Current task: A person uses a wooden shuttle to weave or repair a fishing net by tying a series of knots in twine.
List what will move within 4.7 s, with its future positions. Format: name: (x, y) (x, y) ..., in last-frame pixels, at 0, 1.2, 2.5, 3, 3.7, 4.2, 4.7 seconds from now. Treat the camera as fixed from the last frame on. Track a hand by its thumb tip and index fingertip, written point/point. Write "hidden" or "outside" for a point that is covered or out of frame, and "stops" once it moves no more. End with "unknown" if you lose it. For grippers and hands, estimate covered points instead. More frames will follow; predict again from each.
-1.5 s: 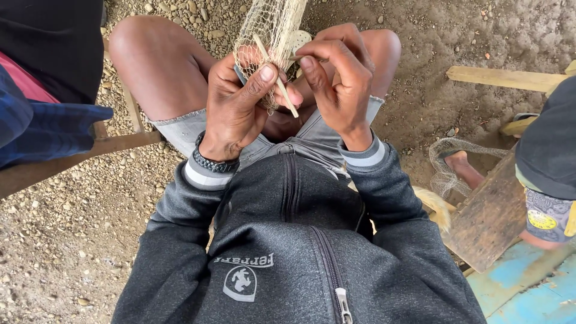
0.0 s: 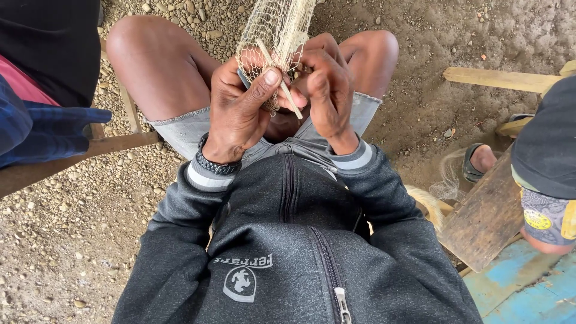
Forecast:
cream fishing net: (275, 31) (265, 27) (294, 14) (318, 4) (277, 7) (259, 18) (257, 21)
pointed brown wooden shuttle: (299, 67) (401, 124) hidden hidden hidden hidden hidden
pale wooden gauge stick: (280, 79) (277, 66) (324, 32) (342, 29) (281, 39) (267, 51) (267, 49)
left hand: (280, 75)/(282, 75) (269, 59)/(272, 61) (304, 47)/(295, 43) (321, 15)/(322, 25) (281, 36)/(281, 32) (264, 40)/(270, 44) (261, 44)/(266, 44)
right hand: (320, 75)/(294, 69) (461, 139)/(461, 130) (319, 152)/(308, 136) (323, 145)/(314, 130) (323, 146)/(312, 130) (350, 113)/(343, 101) (345, 121)/(343, 126)

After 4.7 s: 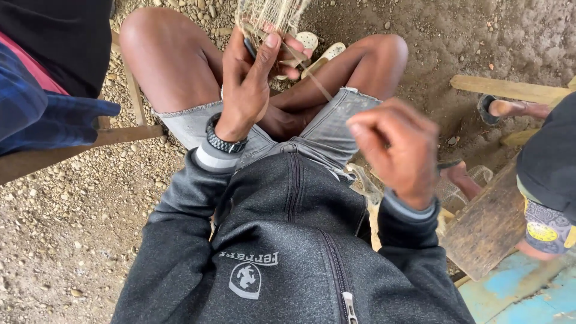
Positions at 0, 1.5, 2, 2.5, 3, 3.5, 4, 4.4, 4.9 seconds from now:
cream fishing net: (270, 16) (282, 25) (263, 26) (272, 21) (270, 24) (279, 33) (276, 24) (274, 29) (283, 33)
pointed brown wooden shuttle: hidden hidden hidden hidden hidden (367, 201) (370, 11) (308, 60) (309, 65)
pale wooden gauge stick: (279, 44) (278, 63) (273, 66) (277, 63) (280, 70) (285, 78) (279, 74) (282, 81) (289, 83)
left hand: (273, 39)/(277, 39) (278, 53)/(281, 57) (263, 53)/(258, 58) (263, 48)/(257, 50) (264, 51)/(264, 44) (295, 79)/(294, 73) (277, 68)/(267, 61) (278, 72)/(267, 68) (284, 74)/(275, 67)
right hand: (354, 120)/(352, 125) (353, 145)/(348, 143) (347, 141)/(340, 139) (342, 146)/(336, 143) (356, 166)/(341, 159) (353, 208)/(327, 188) (391, 22)/(368, 4) (315, 58)/(317, 52) (317, 63)/(319, 58)

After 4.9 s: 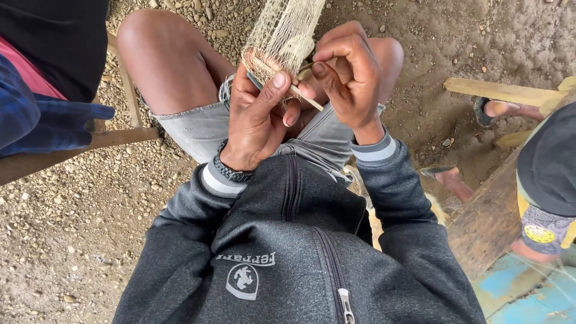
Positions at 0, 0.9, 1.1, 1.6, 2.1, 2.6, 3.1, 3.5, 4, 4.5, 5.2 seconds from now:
pointed brown wooden shuttle: (309, 67) (307, 69) (307, 69) (303, 69) (302, 70) (302, 70) (301, 69) (301, 71) (346, 81) (417, 98) (316, 178)
pale wooden gauge stick: (288, 85) (290, 84) (289, 85) (288, 85) (289, 84) (290, 83) (290, 82) (291, 83) (280, 56) (291, 72) (291, 83)
left hand: (284, 75)/(274, 68) (287, 75)/(280, 69) (287, 77)/(277, 67) (285, 75)/(279, 66) (286, 75)/(277, 67) (285, 75)/(278, 65) (284, 72)/(278, 61) (285, 73)/(279, 59) (289, 72)/(279, 63) (297, 62)/(285, 60) (286, 76)/(279, 69)
right hand: (316, 65)/(318, 59) (313, 70)/(316, 65) (314, 70)/(316, 65) (310, 67)/(312, 64) (309, 68)/(310, 67) (308, 67)/(308, 65) (308, 65)/(308, 65) (308, 70)/(308, 67) (302, 84)/(300, 74) (413, 111)/(405, 79) (317, 166)/(306, 147)

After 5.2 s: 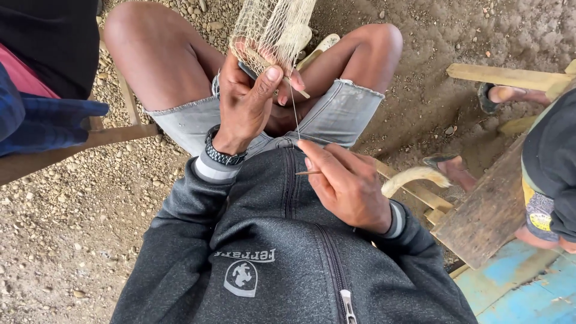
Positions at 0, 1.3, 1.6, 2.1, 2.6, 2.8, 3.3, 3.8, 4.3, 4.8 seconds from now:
cream fishing net: (272, 32) (295, 39) (279, 30) (289, 34) (286, 21) (277, 26) (281, 25) (288, 27) (285, 31) (284, 46)
pointed brown wooden shuttle: (311, 173) (298, 200) (295, 183) (303, 201) (318, 99) (324, 58) (308, 62) (306, 71) (304, 127) (302, 167)
pale wooden gauge stick: (283, 76) (306, 83) (296, 77) (298, 79) (293, 78) (288, 79) (289, 83) (290, 74) (299, 76) (293, 88)
left hand: (277, 68)/(269, 62) (303, 91)/(302, 84) (282, 71)/(276, 63) (305, 93)/(297, 75) (289, 72)/(278, 55) (285, 73)/(274, 56) (286, 77)/(280, 65) (296, 77)/(287, 62) (297, 66)/(282, 69) (289, 89)/(283, 77)
right hand: (312, 160)/(301, 141) (286, 206)/(290, 157) (284, 189)/(287, 140) (298, 214)/(295, 150) unknown

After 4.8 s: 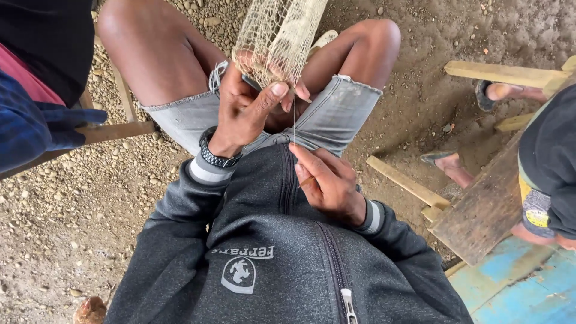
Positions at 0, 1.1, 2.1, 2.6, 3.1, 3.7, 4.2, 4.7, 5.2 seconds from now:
cream fishing net: (279, 38) (283, 28) (291, 19) (279, 16) (282, 28) (281, 26) (292, 13) (276, 13) (255, 5)
pointed brown wooden shuttle: (299, 162) (321, 60) (295, 98) (356, 73) (280, 161) (272, 148) (337, 37) (312, 7) (345, 42)
pale wooden gauge stick: (288, 81) (287, 80) (289, 54) (292, 62) (292, 77) (296, 69) (307, 57) (301, 62) (276, 48)
left hand: (284, 83)/(278, 70) (286, 79)/(281, 64) (290, 68)/(277, 39) (293, 53)/(286, 42) (290, 67)/(283, 62) (282, 58)/(289, 61) (297, 52)/(296, 43) (286, 43)/(286, 38) (267, 39)/(262, 37)
right hand: (301, 163)/(294, 144) (343, 31)/(326, 37) (300, 75)/(307, 78) (357, 95)/(351, 67) (290, 152)/(279, 136) (283, 146)/(278, 122) (350, 23)/(351, 26) outside (334, 35)/(338, 33)

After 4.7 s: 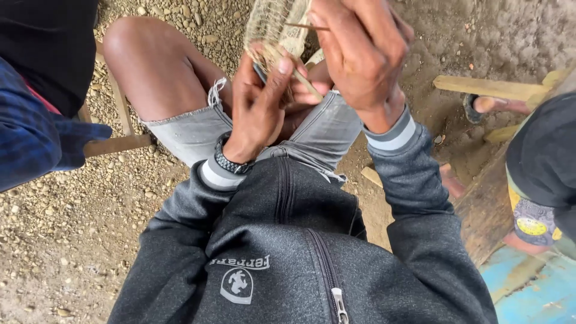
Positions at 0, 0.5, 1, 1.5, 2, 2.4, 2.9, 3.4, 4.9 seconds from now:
cream fishing net: (277, 31) (257, 24) (238, 31) (246, 31) (251, 31) (256, 33) (256, 33) (259, 32) (282, 36)
pointed brown wooden shuttle: (311, 27) (342, 58) (293, 46) (280, 54) (306, 25) (312, 34) (317, 42) (293, 53) (317, 157)
pale wooden gauge stick: (300, 76) (277, 63) (252, 69) (261, 68) (268, 69) (273, 71) (275, 70) (268, 69) (292, 72)
left hand: (286, 59)/(286, 54) (268, 55)/(263, 53) (245, 60)/(245, 55) (255, 60)/(253, 63) (269, 66)/(261, 57) (271, 62)/(261, 54) (271, 63)/(260, 59) (264, 62)/(259, 58) (282, 64)/(276, 63)
right hand: (324, 5)/(312, 4) (331, 51)/(334, 49) (299, 43)/(298, 43) (290, 54)/(287, 55) (286, 51)/(279, 49) (284, 53)/(284, 57) (291, 55)/(290, 54) (303, 50)/(301, 59) (321, 165)/(309, 151)

